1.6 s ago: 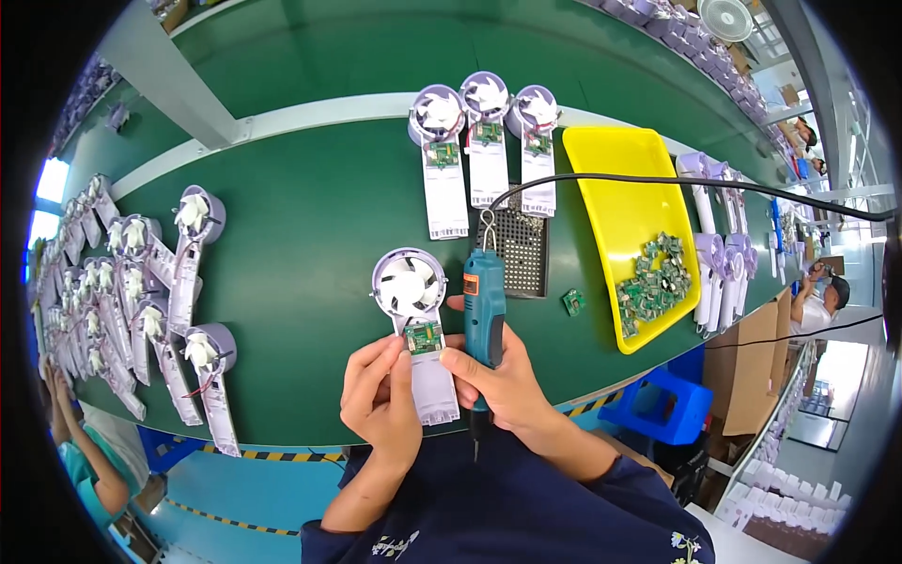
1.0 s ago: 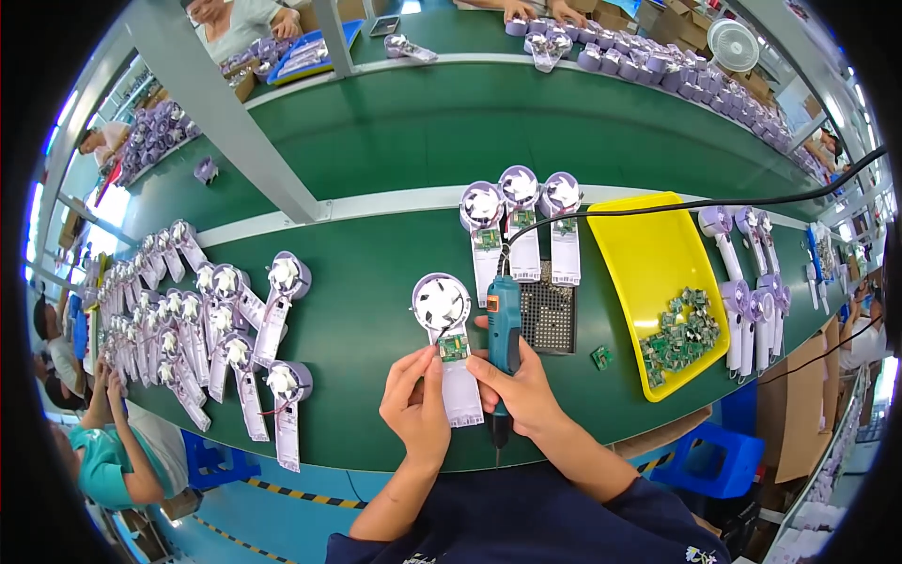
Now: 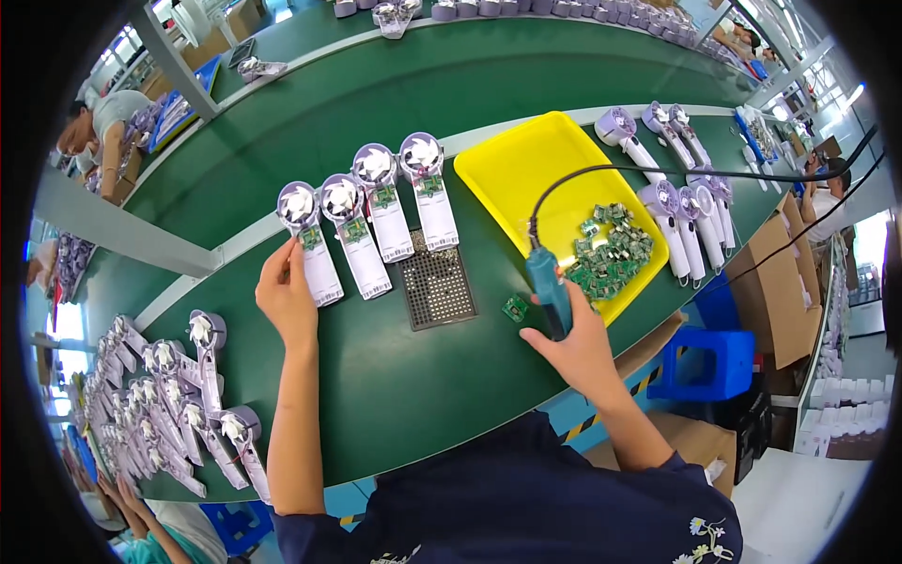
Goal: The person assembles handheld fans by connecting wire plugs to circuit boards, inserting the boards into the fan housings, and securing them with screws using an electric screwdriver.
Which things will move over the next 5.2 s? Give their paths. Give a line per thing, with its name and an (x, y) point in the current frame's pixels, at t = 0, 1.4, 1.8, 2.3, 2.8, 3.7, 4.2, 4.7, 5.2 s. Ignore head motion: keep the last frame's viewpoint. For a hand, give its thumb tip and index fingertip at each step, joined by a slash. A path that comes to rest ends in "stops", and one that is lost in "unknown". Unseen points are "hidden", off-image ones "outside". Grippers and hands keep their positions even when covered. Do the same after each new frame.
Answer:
teal electric screwdriver: (551, 293) (460, 357) (478, 376) (472, 382) (488, 367) (457, 359) (466, 355) (460, 355) (458, 350)
small green circuit board: (516, 307) (468, 414) (464, 420) (454, 421) (479, 400) (449, 381) stops
lilac fan housing with white blades: (248, 451) (248, 451) (248, 451) (248, 451) (248, 451) (248, 451) (251, 388) (249, 375) (305, 451)
lilac fan housing with white blades: (207, 360) (207, 360) (207, 360) (207, 360) (207, 360) (207, 360) (226, 362) (224, 352) (269, 421)
left hand: (294, 248)/(291, 238) (429, 429)/(408, 404) (427, 430)/(391, 404) (425, 438)/(381, 421) (432, 427)/(394, 417) (278, 422)/(229, 395) (280, 360)/(238, 340) (265, 348)/(232, 337) (324, 432)/(285, 406)
right hand: (529, 330)/(558, 274) (436, 399)/(429, 360) (454, 436)/(439, 366) (445, 433)/(427, 375) (459, 427)/(452, 361) (437, 406)/(429, 357) (449, 396)/(439, 352) (443, 402)/(434, 358) (440, 398)/(433, 354)

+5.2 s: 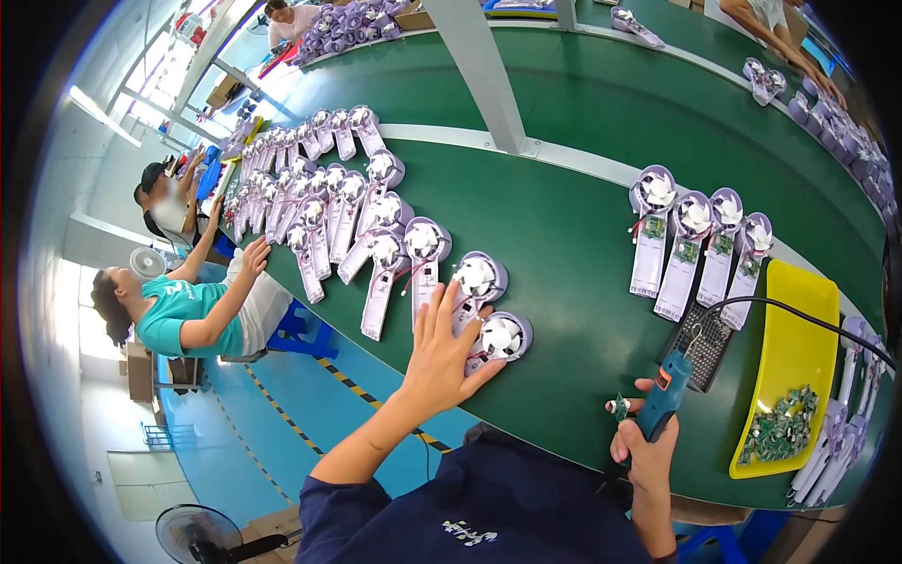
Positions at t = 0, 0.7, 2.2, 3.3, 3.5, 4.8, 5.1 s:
teal electric screwdriver: (662, 399) (660, 397) (659, 406) (658, 440) (654, 443) (679, 399) (675, 398)
small green circuit board: (617, 407) (618, 404) (622, 413) (634, 435) (627, 443) (626, 419) (623, 420)
lilac fan housing with white blades: (474, 362) (467, 344) (571, 379) (628, 413) stops
lilac fan housing with white blades: (461, 310) (447, 297) (543, 344) (556, 337) stops
lilac fan housing with white blades: (424, 276) (424, 276) (521, 308) stops
lilac fan housing with white blades: (379, 285) (375, 283) (471, 327) stops
left hand: (499, 360)/(487, 312) (459, 330)/(415, 261) (551, 377)/(575, 367) (613, 409)/(615, 400) (608, 405)/(616, 394) (615, 409)/(619, 396) (610, 416)/(616, 404)
right hand: (619, 422)/(638, 384) (619, 419)/(639, 381) (620, 427)/(623, 402) (630, 451)/(655, 425) (622, 461)/(647, 429) (632, 420)/(656, 398) (628, 419)/(654, 404)

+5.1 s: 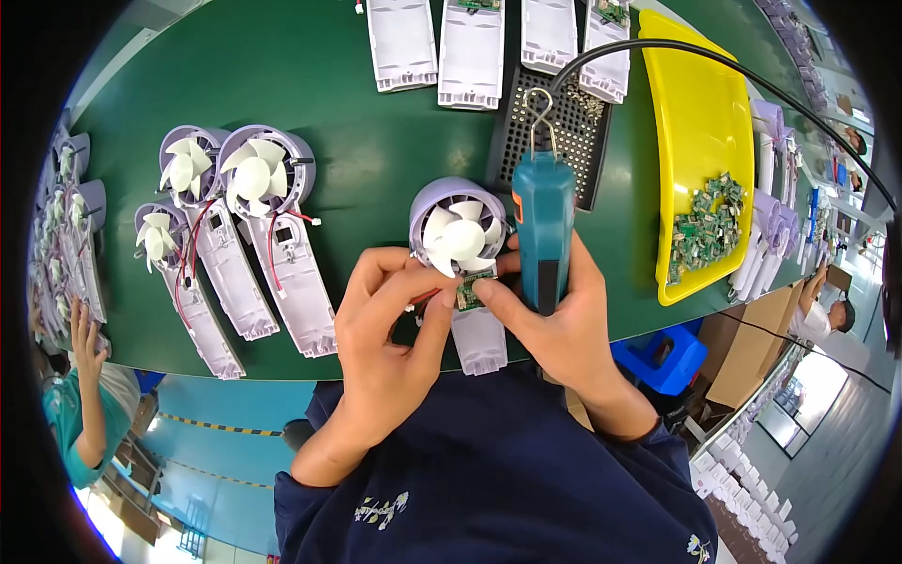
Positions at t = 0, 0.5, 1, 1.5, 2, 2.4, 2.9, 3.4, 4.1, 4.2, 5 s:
teal electric screwdriver: (543, 228) (538, 225) (538, 225) (532, 221) (536, 218) (540, 219) (539, 221) (538, 220) (809, 250) (790, 196) (770, 113)
small green circuit board: (472, 290) (475, 286) (471, 283) (463, 279) (469, 276) (468, 277) (459, 282) (465, 269) (464, 246) stops
lilac fan housing with white blades: (468, 274) (469, 271) (467, 269) (460, 264) (463, 262) (464, 264) (460, 267) (459, 259) (458, 236) stops
left hand: (449, 292)/(447, 275) (450, 292)/(449, 272) (446, 283)/(445, 265) (436, 277)/(435, 259) (443, 278)/(439, 262) (455, 300)/(456, 266) (454, 300)/(450, 266) (463, 292)/(450, 255) (468, 268)/(448, 231) stops

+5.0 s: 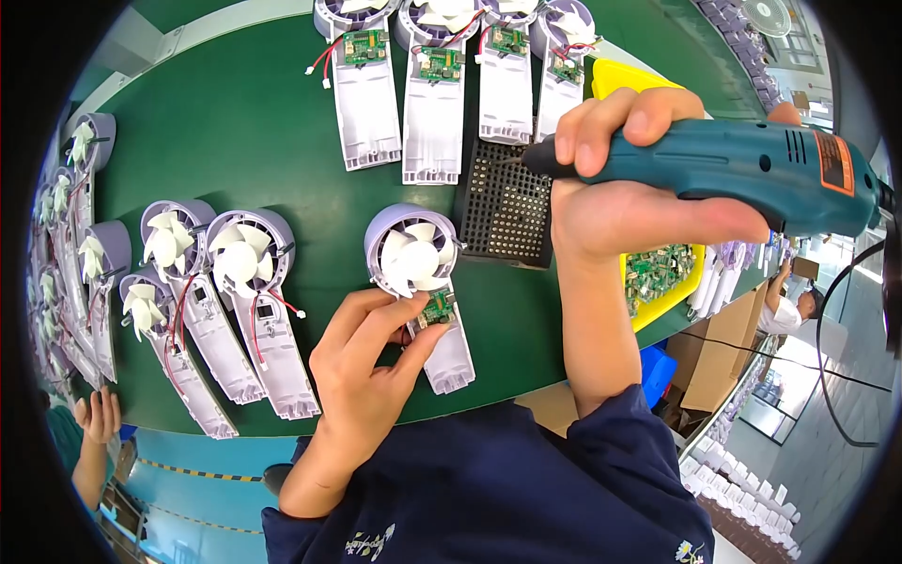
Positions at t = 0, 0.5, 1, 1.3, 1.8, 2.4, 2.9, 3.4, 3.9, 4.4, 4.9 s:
teal electric screwdriver: (712, 169) (757, 300) (646, 452) (633, 461) (615, 490) (639, 466) (675, 403) (671, 400) (653, 429) (541, 291) (523, 303)
small green circuit board: (434, 309) (436, 308) (439, 301) (442, 300) (441, 304) (445, 301) (445, 301) (446, 302) (444, 301) (462, 323) (458, 336)
lilac fan housing with white blades: (427, 296) (431, 298) (434, 294) (435, 294) (435, 296) (438, 294) (438, 293) (440, 294) (437, 295) (456, 310) (453, 326)
left hand: (439, 328)/(419, 295) (440, 325)/(423, 295) (436, 319)/(424, 287) (436, 319)/(425, 287) (445, 319)/(429, 289) (446, 318)/(432, 290) (441, 319)/(432, 289) (442, 320)/(431, 287) (444, 319)/(430, 288) (450, 348)/(443, 307) (449, 361)/(444, 319)
right hand: (757, 286)/(754, 106) (790, 431)/(871, 253) (633, 547)/(786, 419) (614, 554)/(776, 433) outside/(767, 474) (625, 561)/(778, 441) (696, 502)/(804, 347) (687, 506)/(803, 347) (636, 529)/(778, 383) (487, 338)/(512, 264) (485, 354)/(485, 293)

